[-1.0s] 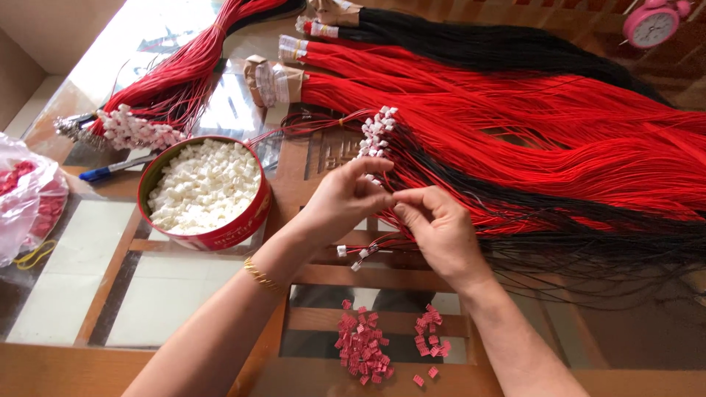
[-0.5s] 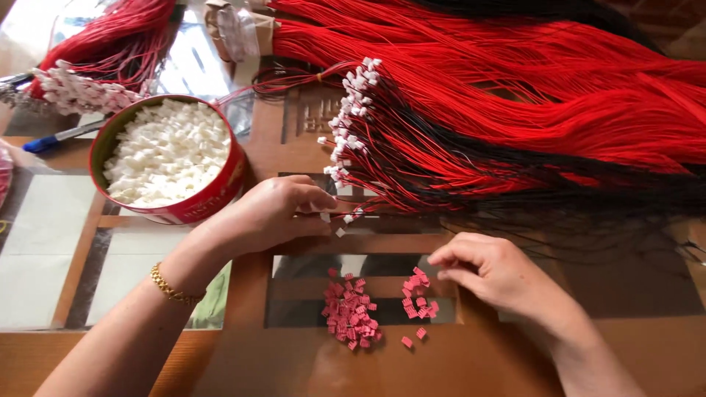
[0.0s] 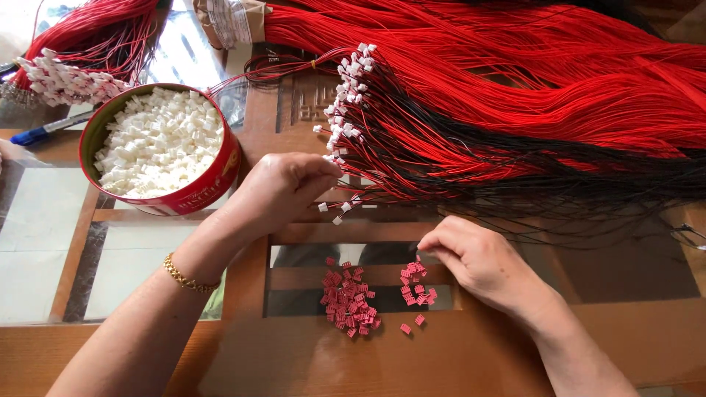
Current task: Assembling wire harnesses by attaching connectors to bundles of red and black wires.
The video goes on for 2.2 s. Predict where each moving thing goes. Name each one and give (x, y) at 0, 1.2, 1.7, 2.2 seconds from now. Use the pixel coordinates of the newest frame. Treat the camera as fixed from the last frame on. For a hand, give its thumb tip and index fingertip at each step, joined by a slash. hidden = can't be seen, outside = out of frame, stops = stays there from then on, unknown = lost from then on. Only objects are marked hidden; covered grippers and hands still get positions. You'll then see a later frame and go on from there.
small pink connector clip: (418, 257) (398, 270) hidden hidden
left hand: (330, 189)/(334, 185) (334, 165)/(338, 164) (329, 162)/(337, 160) (333, 157)/(337, 158)
right hand: (432, 252)/(423, 256) (409, 276)/(408, 274) (385, 181)/(379, 167) (369, 171)/(368, 163)

